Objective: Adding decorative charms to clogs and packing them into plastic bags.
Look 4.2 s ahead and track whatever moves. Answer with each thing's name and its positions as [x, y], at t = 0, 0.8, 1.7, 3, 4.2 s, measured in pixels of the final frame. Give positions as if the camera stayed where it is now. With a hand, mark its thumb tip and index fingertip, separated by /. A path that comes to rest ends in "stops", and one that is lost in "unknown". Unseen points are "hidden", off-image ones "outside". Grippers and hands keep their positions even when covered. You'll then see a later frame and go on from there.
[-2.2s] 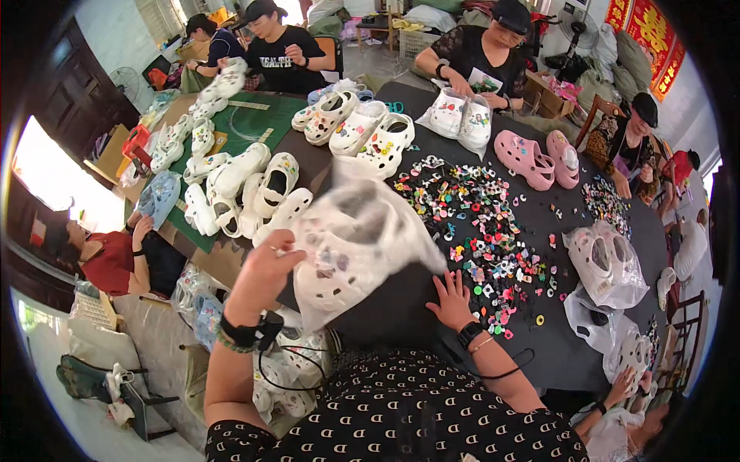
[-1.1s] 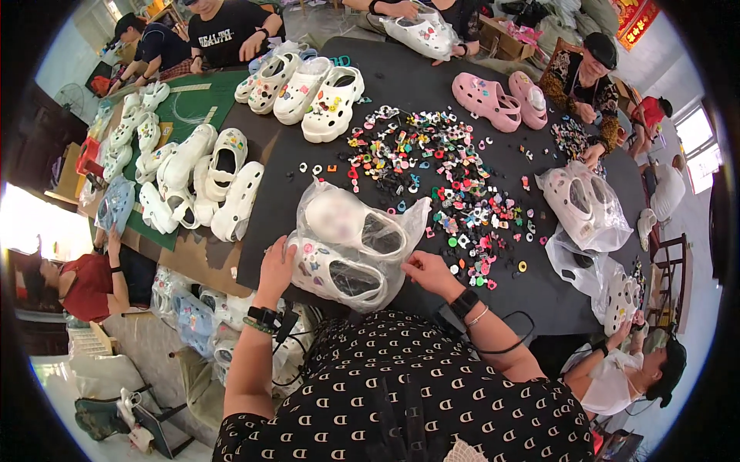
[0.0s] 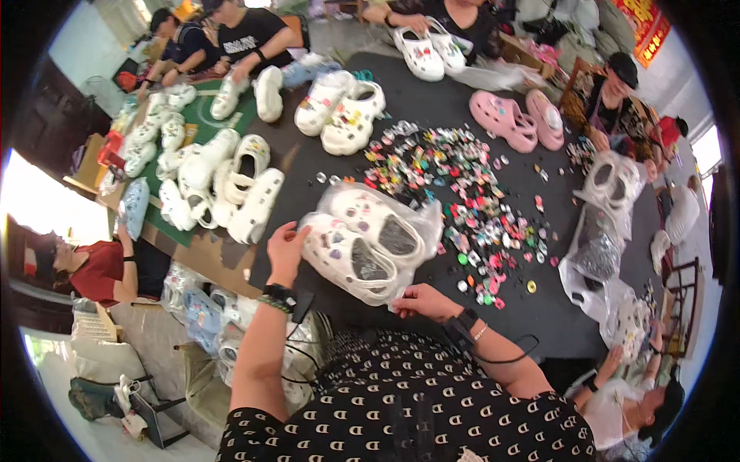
clear plastic bag: [372, 243] [362, 231] [360, 243] [367, 247] [361, 231]
white clog with blue and brown charms: [347, 258] [335, 244] stops
left hand: [307, 230]/[295, 224] [360, 301]/[365, 316] [356, 329]/[355, 340] [364, 316]/[347, 315] [384, 280]/[376, 282]
right hand: [394, 302]/[395, 309] [369, 297]/[367, 305] [410, 267]/[411, 268] [434, 259]/[430, 265] [372, 265]/[377, 245]

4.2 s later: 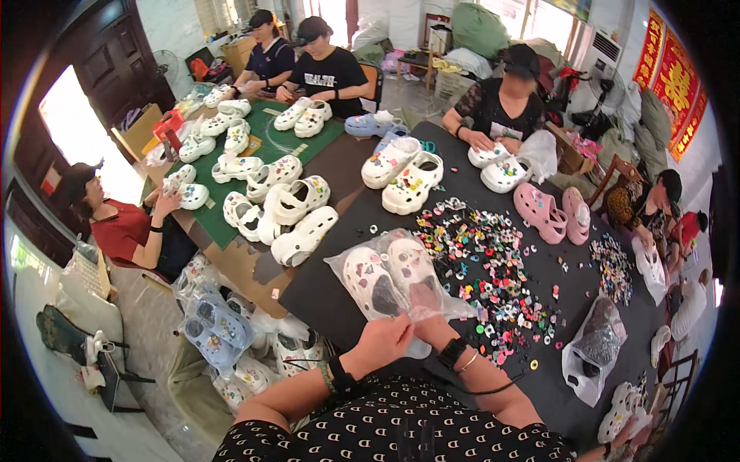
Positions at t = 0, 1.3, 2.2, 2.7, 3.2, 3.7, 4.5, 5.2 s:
clear plastic bag: [399, 283] [412, 314] [254, 285] [262, 281] [351, 267] [405, 247] [383, 293] [393, 323]
white clog with blue and brown charms: [372, 286] [387, 340] [419, 293] [375, 287] stops
white clog with purple heart charm: [414, 275] [414, 293] [459, 280] [426, 300] [428, 291] stops
left hand: [412, 329]/[405, 329] [357, 287]/[355, 288] [186, 272]/[190, 271] [229, 267]/[226, 248] [309, 280]/[306, 266] [366, 298]/[405, 288] [376, 319]/[377, 299] [378, 298]/[395, 291]
right hand: [398, 315]/[406, 300] [436, 329]/[419, 304] [452, 304]/[461, 287] [415, 327]/[414, 285] [410, 298]/[403, 286] [422, 300]/[426, 270] [388, 334]/[406, 275] [394, 343]/[401, 324]

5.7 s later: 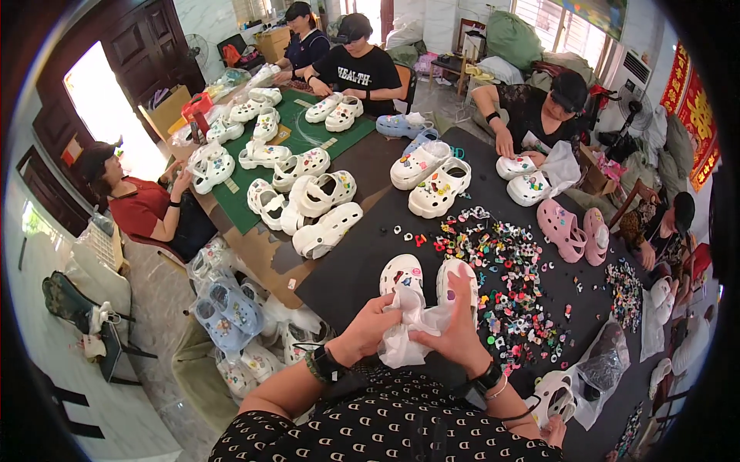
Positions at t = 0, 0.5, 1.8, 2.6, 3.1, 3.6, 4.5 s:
clear plastic bag: [410, 327] [415, 320] [442, 284] [404, 309] [453, 281] [405, 317] [403, 315]
left hand: [404, 316]/[418, 300] [402, 292]/[420, 292] [391, 297]/[391, 288] [403, 336]/[401, 333] [406, 332]/[408, 308] [402, 353]/[407, 344] [398, 315]/[393, 301]
right hand: [417, 327]/[442, 292] [427, 325]/[428, 309] [443, 307]/[456, 294] [408, 324]/[417, 305] [453, 292]/[460, 281] [410, 323]/[415, 311] [408, 312]/[417, 274]

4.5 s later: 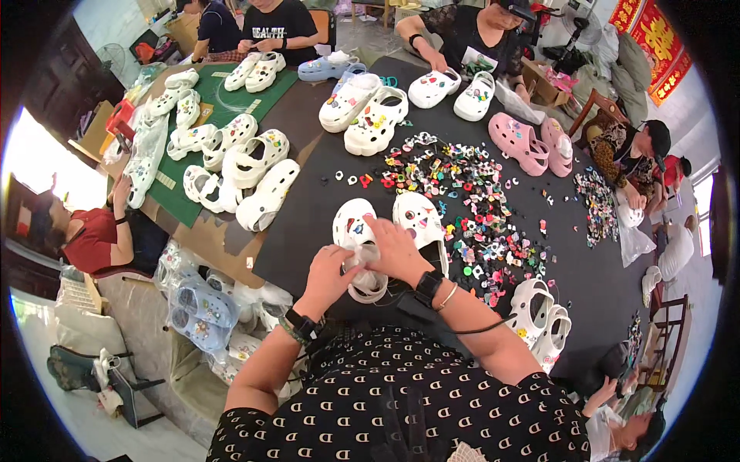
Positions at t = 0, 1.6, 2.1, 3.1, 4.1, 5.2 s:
clear plastic bag: [365, 266] [360, 251] [337, 232] [332, 237] stops
white clog with blue and brown charms: [358, 245] [359, 245] [357, 221] [344, 233] stops
white clog with purple heart charm: [421, 231] [430, 240] [401, 265] [392, 261] stops
left hand: [359, 268]/[350, 254] [355, 245]/[351, 216] [333, 211]/[338, 194] [380, 254]/[389, 254] [388, 260]/[393, 253] [388, 262]/[392, 260]
right hand: [370, 261]/[368, 219] [433, 263]/[453, 237] [367, 311]/[379, 293] [404, 270]/[409, 246] [411, 250]/[411, 247] [403, 256]/[415, 256]

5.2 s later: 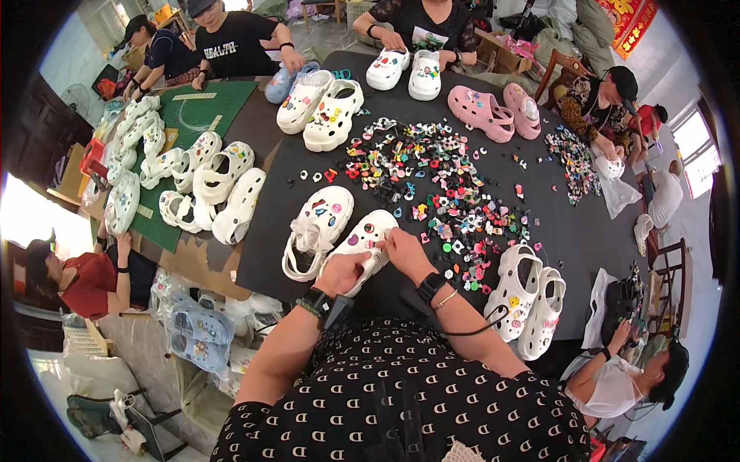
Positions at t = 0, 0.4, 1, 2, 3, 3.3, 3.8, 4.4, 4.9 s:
clear plastic bag: [306, 237] [306, 237] [306, 237] hidden [305, 234] [312, 236] [320, 239] [332, 243] [313, 236]
white clog with blue and brown charms: [318, 231] [318, 231] [318, 231] [322, 224] [322, 229] [320, 228] [321, 228] [347, 231] [332, 228]
white clog with purple heart charm: [363, 247] [364, 249] [372, 266] [359, 270] [359, 270] [359, 270] [359, 270] [359, 270] [349, 266]
small light blue charm: [384, 237] [391, 239] [435, 223] hidden hidden hidden hidden hidden hidden
round pink charm: [336, 208] [336, 208] [336, 208] [335, 208] [335, 209] [335, 210] [396, 193] hidden hidden
left hand: [366, 252]/[371, 249] [369, 257]/[372, 252] [369, 270]/[373, 267] [322, 234]/[310, 242] [332, 238]/[319, 241] [330, 240]/[317, 242] [334, 241]/[322, 244] [339, 270]/[330, 242] [326, 258]/[321, 249]
right hand: [380, 243]/[392, 242] [389, 243]/[392, 244] [434, 229]/[438, 238] [345, 217]/[358, 208] [335, 212]/[348, 225] [337, 212]/[346, 225] [403, 189]/[403, 203] [445, 230]/[449, 233] [436, 248]/[441, 251]

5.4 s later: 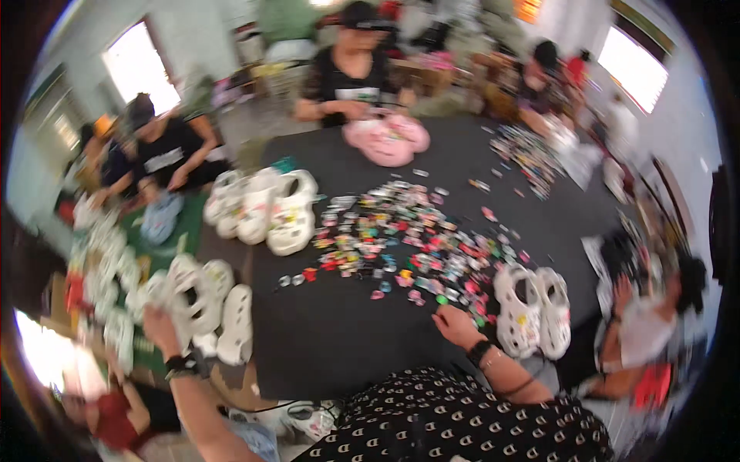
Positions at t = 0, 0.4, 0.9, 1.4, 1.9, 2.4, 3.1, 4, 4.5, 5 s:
white clog with blue and brown charms: [185, 295] [180, 280] [167, 293] hidden hidden hidden hidden hidden hidden hidden
white clog with purple heart charm: [194, 314] [168, 303] [163, 322] hidden hidden hidden hidden hidden hidden hidden
white clog with yellow charm: [517, 310] [517, 310] [508, 305] [512, 306] [431, 321] [360, 363] stops
white clog with orange and pink charms: [553, 312] [553, 312] [555, 307] [549, 299] [435, 272] [334, 327] [334, 326] [334, 325] [333, 326] [328, 326]
left hand: [154, 317]/[150, 315] [178, 300]/[162, 303] [193, 308]/[180, 304] [265, 340]/[259, 333] [281, 351]/[280, 343] [288, 379]/[286, 373] [322, 330]/[329, 330] [329, 322]/[331, 332] [331, 323]/[331, 332] [335, 326]/[328, 336]
right hand: [432, 318]/[438, 317] [455, 319]/[460, 318] [522, 295]/[539, 295] [536, 289]/[536, 287] [410, 302]/[413, 303] [337, 368]/[334, 364] [425, 321]/[423, 314] [415, 330]/[418, 317] [358, 316]/[355, 294] [346, 311]/[343, 293]

